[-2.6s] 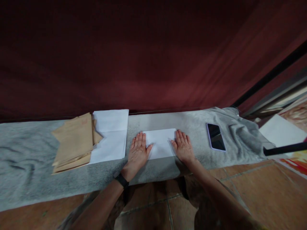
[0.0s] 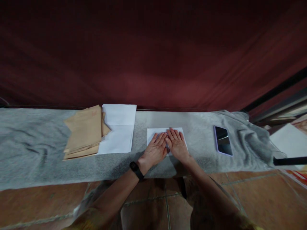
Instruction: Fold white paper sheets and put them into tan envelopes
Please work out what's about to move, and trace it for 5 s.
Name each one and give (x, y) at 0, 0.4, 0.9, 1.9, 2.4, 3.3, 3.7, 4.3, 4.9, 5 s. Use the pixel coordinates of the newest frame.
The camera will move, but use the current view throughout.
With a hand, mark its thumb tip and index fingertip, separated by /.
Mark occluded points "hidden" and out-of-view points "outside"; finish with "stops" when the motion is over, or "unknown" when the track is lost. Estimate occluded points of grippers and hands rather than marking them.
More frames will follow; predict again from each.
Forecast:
left hand: (167, 149)/(168, 138) (164, 142)/(164, 132) (159, 140)/(155, 129) (157, 140)/(152, 129) (170, 155)/(171, 141) (165, 156)/(164, 143) (162, 154)/(163, 144) (163, 148)/(166, 138) (165, 141)/(165, 132) (165, 141)/(164, 131)
right hand: (167, 140)/(167, 132) (167, 139)/(168, 130) (173, 138)/(177, 130) (182, 140)/(182, 140) unknown

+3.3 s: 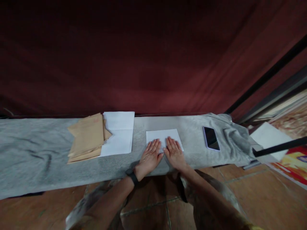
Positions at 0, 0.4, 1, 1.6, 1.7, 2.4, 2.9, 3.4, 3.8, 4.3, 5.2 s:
left hand: (162, 154)/(161, 143) (159, 153)/(159, 144) (160, 147)/(162, 139) (161, 142)/(161, 133) (161, 142)/(160, 133) (166, 143)/(162, 134) (163, 143)/(163, 135) (158, 141)/(155, 133) (154, 142)/(149, 133) (153, 140)/(150, 132) (160, 140)/(158, 132)
right hand: (165, 149)/(165, 140) (175, 155)/(176, 145) (167, 141)/(165, 135) (165, 138)/(165, 132) (166, 138)/(167, 132) (174, 139)/(176, 132) (166, 143)/(164, 134) (167, 143)/(168, 134) (171, 142)/(174, 133) (174, 139)/(178, 132) (165, 139)/(167, 132)

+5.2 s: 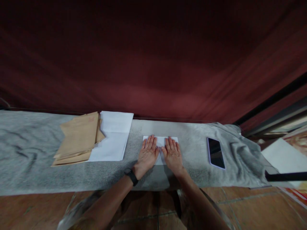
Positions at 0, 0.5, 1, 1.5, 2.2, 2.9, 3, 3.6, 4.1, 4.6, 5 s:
folded white paper sheet: (161, 150) (160, 150) (161, 150) (161, 151) (161, 151) (161, 151) (161, 150) (162, 150) (161, 149) (161, 130) (162, 143)
left hand: (157, 149)/(156, 139) (153, 149)/(150, 138) (154, 152)/(147, 139) (163, 166)/(164, 153) (164, 173)/(166, 157) (164, 172)/(165, 157) (164, 172)/(165, 157) (164, 171)/(164, 155) (168, 169)/(166, 151) (154, 138)/(156, 138) (151, 146)/(147, 144)
right hand: (163, 149)/(166, 140) (169, 150)/(173, 140) (173, 152)/(178, 142) (166, 159)/(165, 148) (173, 159)/(173, 147) (179, 153)/(179, 148) (179, 152)/(179, 148) (177, 152)/(178, 155) (177, 152)/(176, 152) (178, 146)/(174, 146) (173, 151)/(171, 148)

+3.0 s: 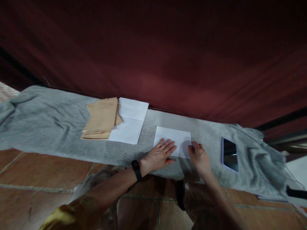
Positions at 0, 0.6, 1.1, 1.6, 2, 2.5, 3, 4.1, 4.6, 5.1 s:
folded white paper sheet: (173, 142) (174, 141) (174, 141) (178, 121) (176, 135) (171, 142) stops
left hand: (174, 162)/(177, 148) (174, 161)/(176, 146) (178, 160)/(178, 143) (171, 128)/(172, 129) (165, 136)/(161, 133) (156, 147)/(154, 133) (173, 149)/(174, 138) (167, 142)/(169, 133) (162, 140)/(162, 130) (158, 139)/(156, 129)
right hand: (190, 147)/(191, 143) (189, 146)/(189, 149) (190, 146)/(188, 146) (192, 140)/(187, 139) (186, 144)/(184, 142) (184, 146)/(184, 140) (185, 146)/(188, 135) (172, 142)/(173, 133) (177, 143)/(181, 134) (182, 146)/(189, 137)

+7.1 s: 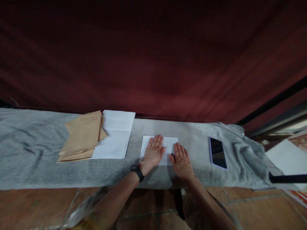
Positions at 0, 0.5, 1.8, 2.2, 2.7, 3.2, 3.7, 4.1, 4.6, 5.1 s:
left hand: (164, 148)/(163, 138) (165, 155)/(165, 144) (162, 156)/(160, 144) (163, 157)/(161, 145) (163, 157)/(161, 145) (159, 155)/(157, 143) (159, 152)/(161, 142) (156, 148)/(157, 138) (152, 148)/(149, 137) (149, 150)/(145, 139)
right hand: (170, 156)/(175, 145) (165, 149)/(164, 141) (163, 151)/(161, 142) (167, 152)/(168, 142) (172, 153)/(175, 142) (178, 153)/(181, 144) (164, 152)/(164, 141) (162, 150)/(164, 141) (167, 149)/(170, 140) (172, 151)/(176, 142)

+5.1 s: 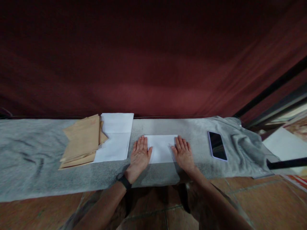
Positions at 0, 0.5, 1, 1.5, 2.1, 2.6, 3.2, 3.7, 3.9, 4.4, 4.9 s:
folded white paper sheet: (161, 148) (162, 149) (162, 149) (161, 148) (161, 148) (162, 148) (163, 139) (161, 139) (161, 147) (162, 153) (163, 152)
left hand: (150, 149)/(145, 139) (161, 159)/(163, 146) (160, 164)/(161, 150) (158, 163)/(157, 149) (159, 163)/(157, 149) (159, 163)/(157, 149) (161, 150)/(164, 145) (153, 142)/(151, 139) (146, 143)/(142, 138) (144, 150)/(147, 140) (155, 152)/(156, 143)
right hand: (173, 148)/(176, 139) (166, 157)/(166, 145) (168, 159)/(170, 147) (174, 156)/(177, 144) (178, 149)/(178, 144) (179, 149)/(177, 147) (182, 139)/(172, 141) (173, 145)/(171, 144) (175, 150)/(173, 149) (177, 150)/(175, 146) (177, 146)/(179, 138)

